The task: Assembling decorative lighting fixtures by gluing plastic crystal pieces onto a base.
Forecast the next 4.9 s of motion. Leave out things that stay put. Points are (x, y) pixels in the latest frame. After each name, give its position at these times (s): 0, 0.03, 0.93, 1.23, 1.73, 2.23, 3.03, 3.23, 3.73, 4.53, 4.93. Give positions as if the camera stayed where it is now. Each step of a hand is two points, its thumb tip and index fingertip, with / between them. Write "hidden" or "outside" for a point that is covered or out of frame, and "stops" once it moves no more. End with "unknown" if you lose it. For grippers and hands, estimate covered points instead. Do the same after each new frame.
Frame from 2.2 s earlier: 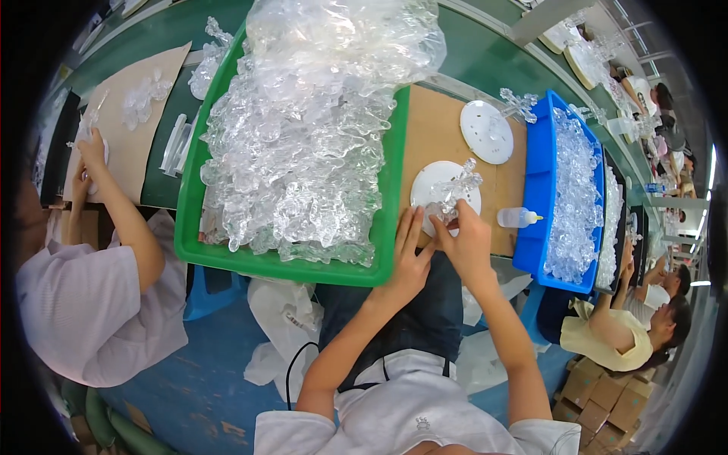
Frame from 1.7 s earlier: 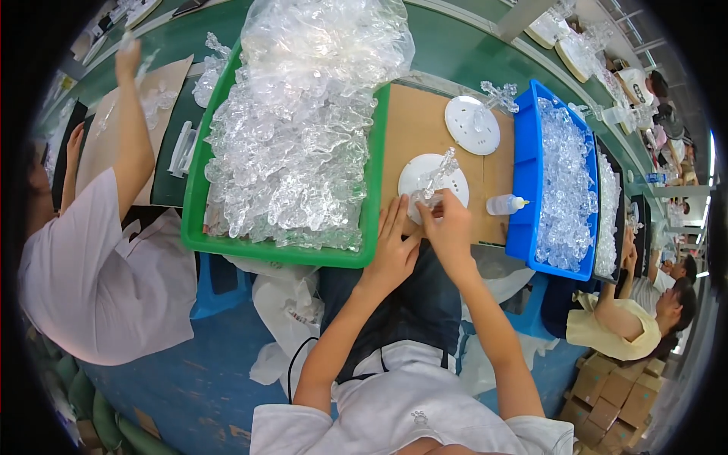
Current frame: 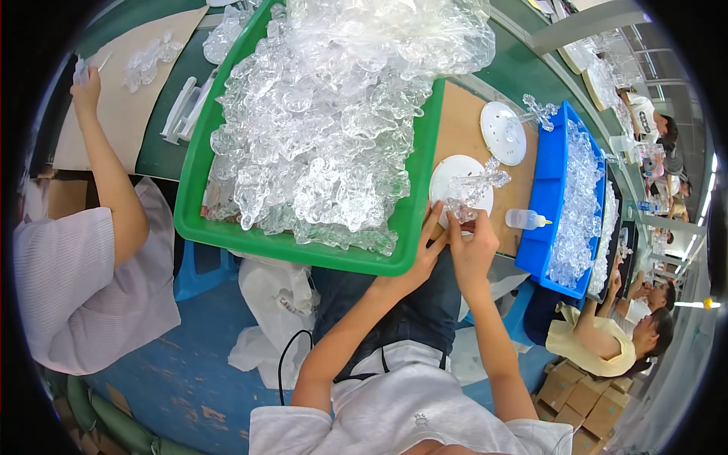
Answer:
white round base with clear cross: (461, 191) (461, 190) (444, 164) stops
glue bottle with yellow tip: (524, 220) (524, 220) (524, 220) (524, 220) (524, 220) (524, 220) (524, 220) (524, 220) (519, 217) (475, 232) (474, 235)
clear crystal figure: (458, 210) (459, 210) (440, 174) stops
clear crystal piece: hidden hidden hidden hidden hidden (528, 217) (465, 180) (489, 185) (475, 185) stops
left hand: (433, 248)/(451, 227) (433, 247)/(451, 227) (431, 235)/(428, 200) (431, 215)/(427, 187) (430, 215)/(429, 187) (432, 216)/(430, 188) (442, 222)/(445, 187) (438, 220)/(449, 185) (441, 198)/(445, 174) stops
right hand: (450, 214)/(464, 219) (451, 213)/(465, 218) (500, 217)/(505, 198) (559, 234)/(559, 219) (584, 206)/(583, 196) (528, 217)/(535, 199) (468, 189)/(467, 175) (488, 202)/(497, 181) (498, 219)/(523, 216) (457, 242)/(470, 230) (457, 246)/(469, 234)

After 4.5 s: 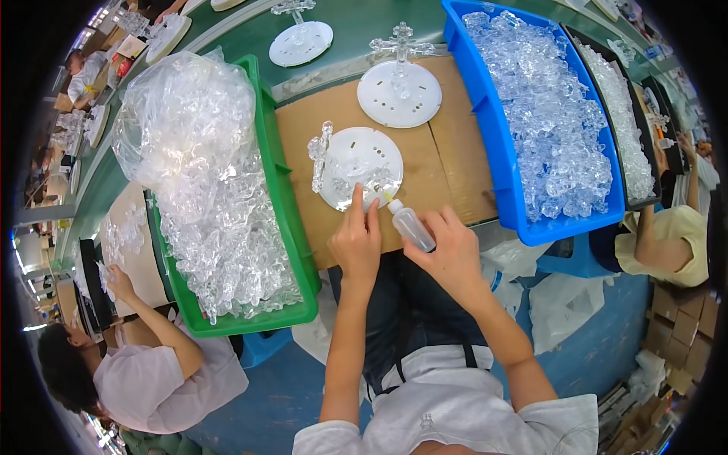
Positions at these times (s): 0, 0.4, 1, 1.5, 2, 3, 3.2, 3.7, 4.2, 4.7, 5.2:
white round base with clear cross: (361, 168) (361, 169) (366, 167) (364, 167) (363, 181) (362, 191) (361, 193) (361, 194) (363, 193) (360, 191) (323, 39)
glue bottle with yellow tip: (412, 227) (414, 230) (429, 239) (416, 235) (416, 257) (415, 259) (413, 257) (413, 254) (459, 180) stops
clear crystal figure: (347, 191) (347, 191) (347, 191) (347, 191) (353, 206) (361, 218) (359, 220) (358, 218) (362, 219) hidden hidden
left hand: (374, 203)/(358, 184) (373, 204)/(357, 183) (377, 213)/(362, 186) (349, 224)/(342, 199) (365, 243)/(357, 217) (376, 222)/(351, 204) (371, 224)/(348, 207) (369, 224)/(347, 209) (376, 225)/(354, 209) (375, 249)/(353, 237) (366, 239)/(355, 223)
right hand: (411, 241)/(419, 221) (414, 244)/(423, 225) (429, 255)/(437, 230) (416, 249)/(424, 228) (419, 271)/(427, 250) (417, 275)/(423, 252) (412, 276)/(418, 252) (414, 273)/(416, 249) (447, 199)/(471, 176) (350, 243)/(349, 194) outside

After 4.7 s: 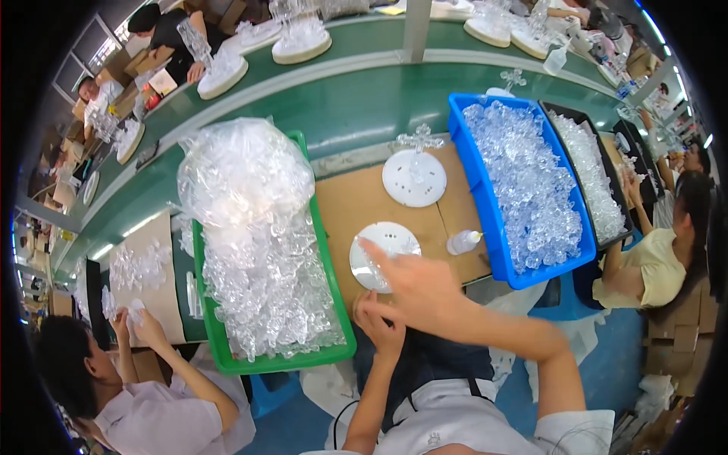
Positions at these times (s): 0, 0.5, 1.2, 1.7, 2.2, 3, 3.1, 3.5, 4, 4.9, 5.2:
white round base with clear cross: (386, 255) (362, 128) (449, 91) stops
white round base with clear cross: (414, 179) (414, 179) (414, 179) (414, 179) (382, 235) (383, 237) (383, 246) (394, 250) (398, 247) (389, 249) (388, 252)
white round base with clear cross: (500, 93) (500, 93) (538, 114) (482, 35) (417, 186) (415, 176) stops
clear crystal figure: hidden hidden hidden hidden hidden (424, 245) (423, 248) (402, 261) (395, 264) (383, 267) (379, 271)
left hand: (393, 303)/(375, 293) (385, 296)/(377, 282) (387, 294)/(371, 291) (390, 292)/(383, 278) (294, 273)/(283, 256) (396, 279)/(379, 260) (404, 289)/(388, 269) (405, 302)/(391, 278) (408, 304)/(396, 282) (408, 297)/(392, 276) (405, 299)/(388, 279)
right hand: (383, 293)/(383, 255) (352, 90)/(352, 75) (533, 66)/(529, 61) (526, 26)/(523, 20) (394, 205)/(371, 195) (438, 246)/(423, 233) (434, 248)/(420, 237) (394, 273)/(396, 252) (383, 273)/(388, 257) (394, 272)/(392, 250) (517, 199)/(523, 186)

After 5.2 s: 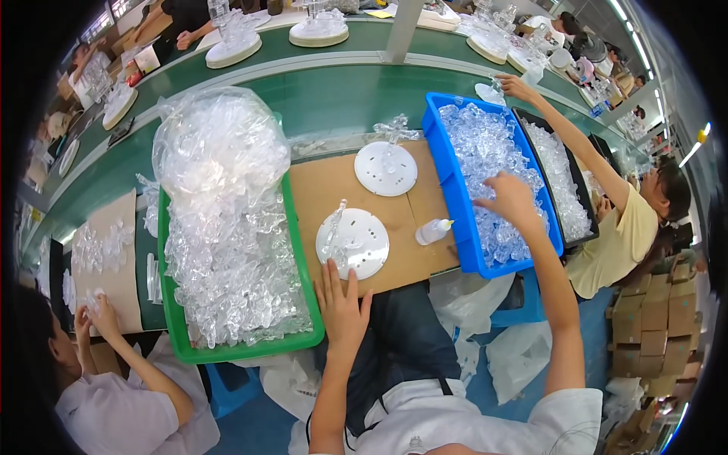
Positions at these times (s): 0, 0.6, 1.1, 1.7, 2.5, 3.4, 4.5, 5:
glue bottle with yellow tip: (432, 232) (432, 232) (432, 232) (432, 232) (404, 296) (407, 297) (392, 303) (390, 303)
clear crystal piece: hidden (385, 258) (364, 255) (370, 255) (372, 252) (375, 251) (380, 245) (380, 245)
left hand: (370, 292)/(352, 271) (367, 292)/(353, 270) (366, 293)/(354, 271) (371, 283)/(360, 263) (368, 274)/(359, 258) (364, 277)/(359, 259) (360, 296)/(366, 266) (359, 264)/(344, 247)
right hand: (484, 195)/(490, 183) (396, 260)/(390, 247) (372, 259)/(373, 252) (428, 268)/(438, 245) (399, 310)/(407, 286) (402, 310)/(408, 288) (389, 315)/(397, 297) (386, 316)/(391, 294)

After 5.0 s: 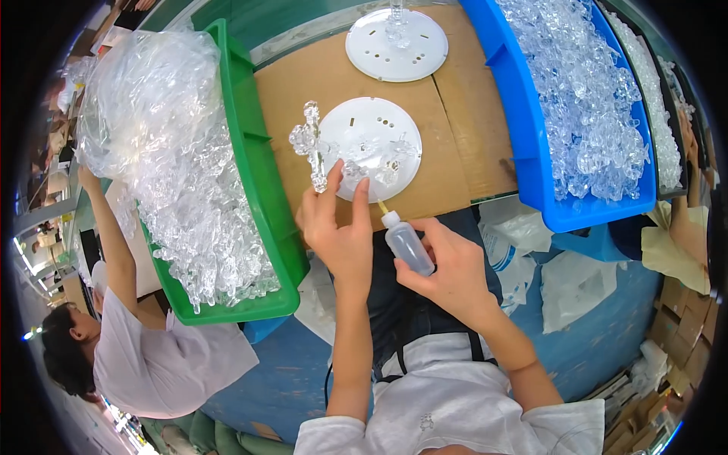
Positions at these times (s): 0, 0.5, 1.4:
glue bottle with yellow tip: (407, 245) (404, 238) (484, 150)
right hand: (403, 260)/(413, 228) (404, 251)/(407, 222) (460, 169)/(500, 135)

